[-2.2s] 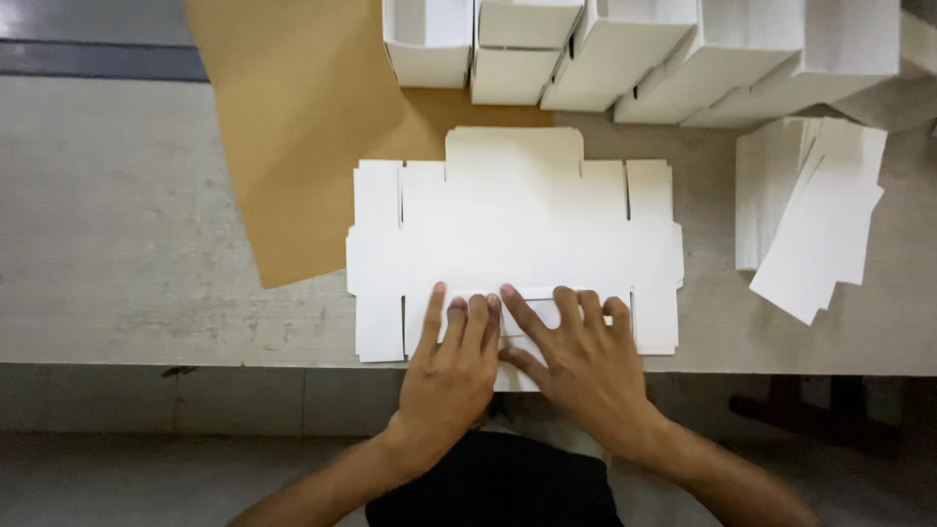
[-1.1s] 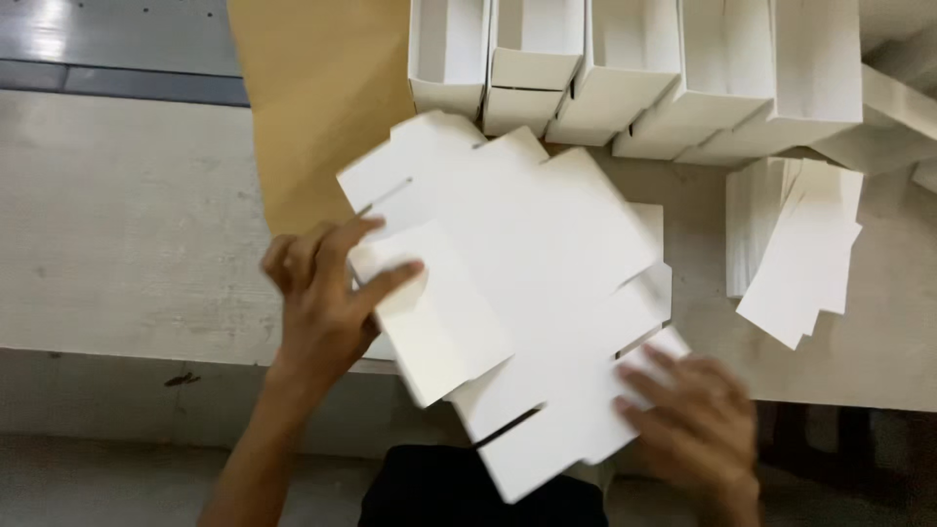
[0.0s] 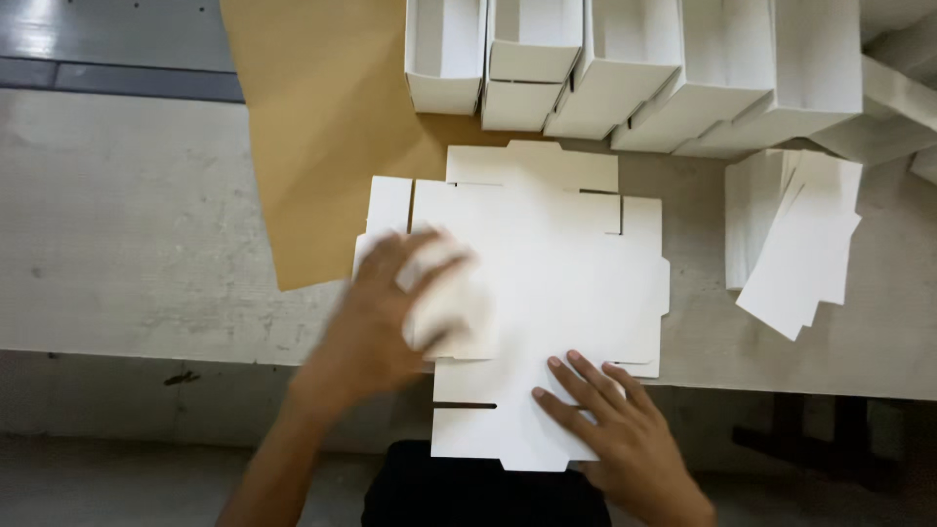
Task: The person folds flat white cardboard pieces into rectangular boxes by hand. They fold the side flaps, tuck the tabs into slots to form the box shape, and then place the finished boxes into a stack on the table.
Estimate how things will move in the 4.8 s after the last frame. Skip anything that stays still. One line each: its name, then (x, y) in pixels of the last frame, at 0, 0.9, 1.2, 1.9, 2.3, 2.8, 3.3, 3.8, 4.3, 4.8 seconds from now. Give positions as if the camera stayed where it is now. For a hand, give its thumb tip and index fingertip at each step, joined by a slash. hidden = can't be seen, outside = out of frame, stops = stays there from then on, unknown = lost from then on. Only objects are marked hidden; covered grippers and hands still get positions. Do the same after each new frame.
white cardboard box blank: (527, 285) (527, 263) (529, 264) (535, 257) (535, 253) (531, 254) (530, 259) (542, 280) (533, 314) (522, 301)
left hand: (463, 324)/(467, 258) (496, 336)/(497, 262) (493, 334)/(490, 257) (505, 380)/(480, 374) (508, 344)/(510, 302) (505, 332)/(504, 319) (486, 369)/(512, 329) (503, 396)/(518, 400) (330, 304)/(401, 263) (444, 367)/(464, 338)
right hand: (581, 458)/(536, 392) (501, 368)/(520, 252) (529, 367)/(542, 256) (552, 376)/(545, 380) (497, 370)/(532, 299) (534, 365)/(528, 321) (513, 383)/(524, 332) (700, 387)/(662, 312) (565, 441)/(596, 395) (603, 382)/(572, 337)

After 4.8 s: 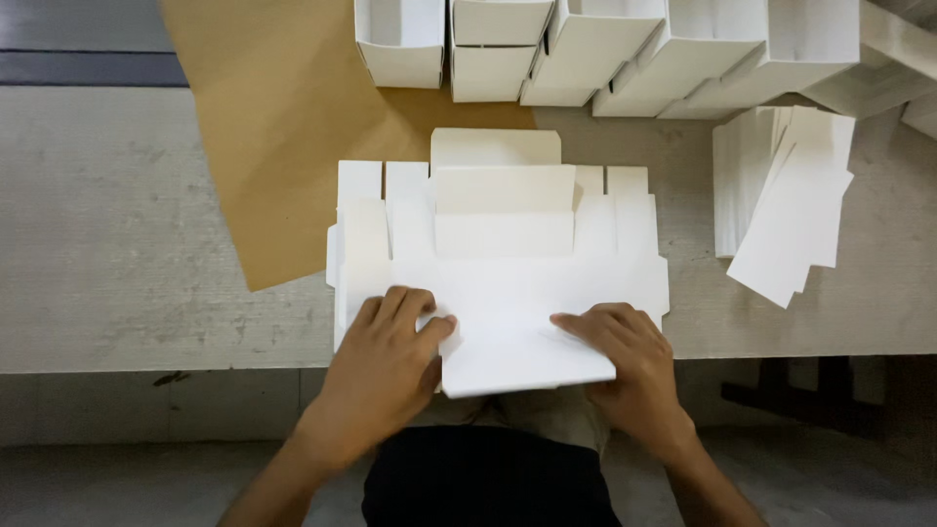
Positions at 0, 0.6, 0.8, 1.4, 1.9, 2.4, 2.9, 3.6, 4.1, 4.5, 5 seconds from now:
white cardboard box blank: (505, 285) (498, 272) (496, 270) (499, 266) (508, 258) (503, 260) (503, 262) (509, 261) (510, 264) (508, 263) (485, 369)
left hand: (429, 359)/(447, 328) (459, 301)/(447, 293) (462, 310)/(448, 295) (435, 308)/(430, 301) (433, 342)/(456, 333) (472, 329)/(453, 268) (469, 324)/(475, 283) (465, 303)/(470, 308) (475, 341)/(481, 301) (469, 343)/(496, 325) (429, 357)/(401, 368)
right hand: (593, 363)/(559, 320) (498, 321)/(519, 281) (471, 323)/(493, 279) (564, 307)/(585, 288) (585, 364)/(560, 338) (530, 316)/(546, 271) (551, 337)/(576, 273) (536, 334)/(520, 297) (547, 349)/(540, 303) (631, 351)/(617, 299) (644, 476)/(614, 420)

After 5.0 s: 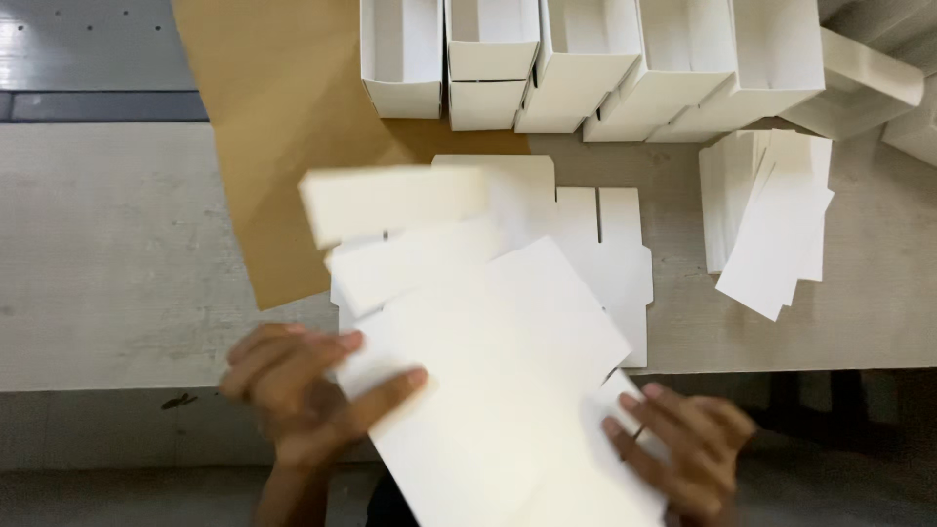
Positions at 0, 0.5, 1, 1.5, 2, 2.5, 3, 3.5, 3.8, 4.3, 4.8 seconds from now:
white cardboard box blank: (483, 373) (520, 295) (525, 269) (526, 270) (520, 255) (507, 271) stops
left hand: (430, 362)/(403, 369) (443, 335)/(440, 267) (494, 286)/(499, 262) (493, 339)/(500, 253) (464, 312)/(490, 330) (476, 403)/(484, 383) (496, 363)/(492, 312) (505, 346)/(499, 316) (493, 349)/(496, 332) (488, 381)/(493, 336) (493, 370)/(491, 329)
right hand: (638, 477)/(608, 424) (590, 441)/(540, 394) (564, 328)/(561, 312) (501, 353)/(517, 254) (562, 334)/(593, 297) (569, 399)/(541, 383) (515, 367)/(524, 301) (517, 371)/(515, 341) (509, 369)/(507, 328) (509, 372)/(508, 349) (527, 389)/(535, 355)

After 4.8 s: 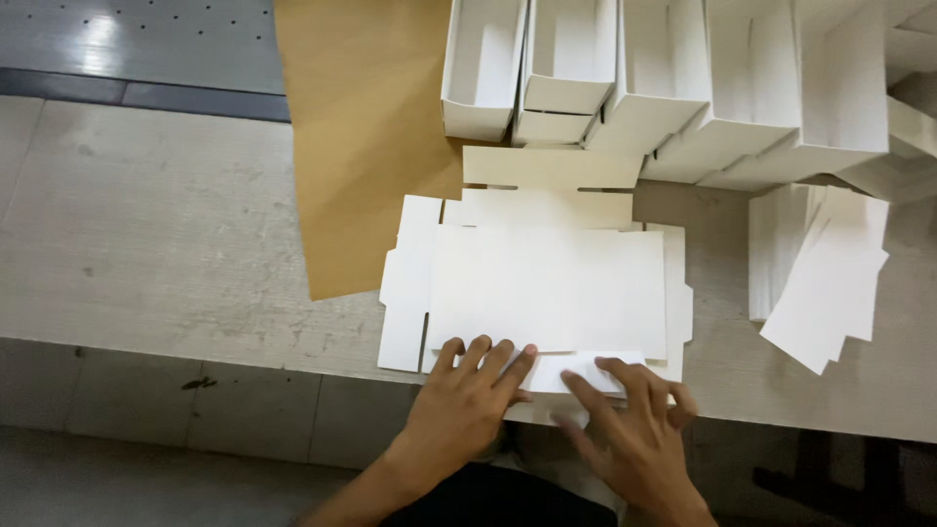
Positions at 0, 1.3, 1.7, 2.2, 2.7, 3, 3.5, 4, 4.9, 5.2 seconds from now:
white cardboard box blank: (546, 290) (502, 324) (559, 315) (543, 307) (528, 313) (534, 316) (534, 322) (540, 304) (541, 309) (541, 312)
left hand: (527, 387)/(530, 347) (459, 423)/(443, 447) (477, 338)/(496, 363) (456, 330)/(468, 341) (477, 327)/(475, 339) (469, 327)/(466, 343) (456, 367)/(465, 350) (501, 330)/(482, 323) (488, 383)/(522, 340) (475, 426)/(522, 340)
right hand: (558, 411)/(570, 378) (605, 331)/(680, 249) (658, 340)/(711, 278) (664, 352)/(641, 311) (643, 333)/(579, 313) (628, 321)/(581, 314) (588, 393)/(602, 353) (586, 342)/(597, 334) (607, 334)/(578, 331) (618, 447)/(575, 343)

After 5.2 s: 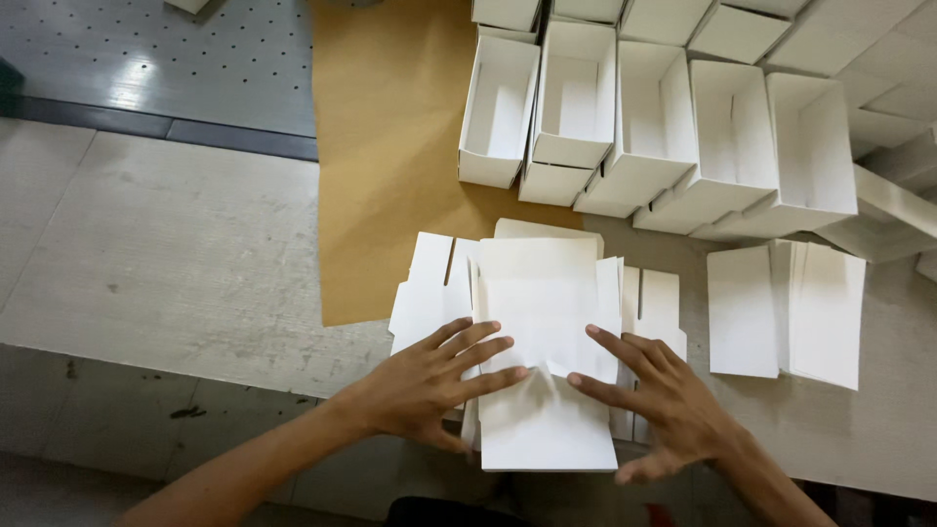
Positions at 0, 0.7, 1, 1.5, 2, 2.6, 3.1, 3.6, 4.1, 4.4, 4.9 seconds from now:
white cardboard box blank: (543, 348) (544, 332) (547, 319) (547, 312) (558, 308) (545, 311) (536, 318) (527, 312) stops
left hand: (476, 457)/(526, 373) (498, 402)/(525, 376) (511, 384)/(530, 369) (505, 344)/(494, 316) (515, 353)/(516, 344) (609, 350)/(610, 333) (601, 348)/(594, 333) (503, 425)/(475, 371) (503, 385)/(484, 368) (515, 390)/(483, 371) (548, 358)/(509, 348)
right hand: (615, 485)/(575, 380) (584, 435)/(577, 363) (587, 377)/(573, 361) (599, 363)/(621, 329) (596, 383)/(619, 343) (595, 379)/(607, 345) (580, 388)/(599, 345) (587, 374)/(593, 341) (573, 376)/(589, 341) (580, 374)/(591, 354) (577, 378)/(586, 339)

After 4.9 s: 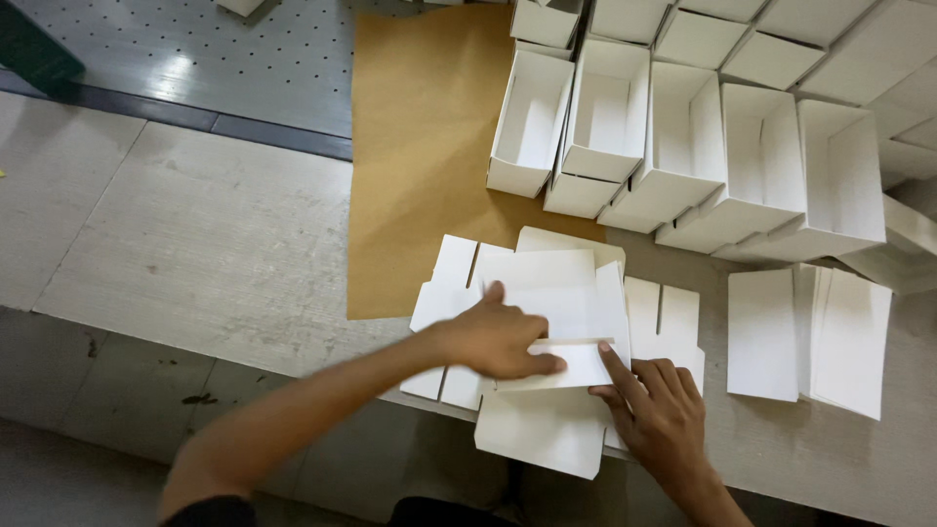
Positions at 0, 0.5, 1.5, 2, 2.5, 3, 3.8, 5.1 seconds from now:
white cardboard box blank: (553, 316) (542, 329) (551, 319) (552, 321) (555, 319) (571, 324) (562, 331) (554, 334)
left hand: (568, 363)/(528, 353) (555, 380)/(549, 386) (492, 374)/(502, 383) (520, 372)/(522, 384) (517, 376)/(523, 373) (503, 365)/(514, 365) (509, 387)/(520, 381) (522, 407)/(514, 402)
right hand: (594, 386)/(606, 348) (593, 387)/(606, 349) (576, 389)/(586, 376) (563, 390)/(579, 384) (580, 388)/(590, 390) (553, 408)/(579, 419) (535, 438)/(558, 405) (650, 412)/(627, 406)

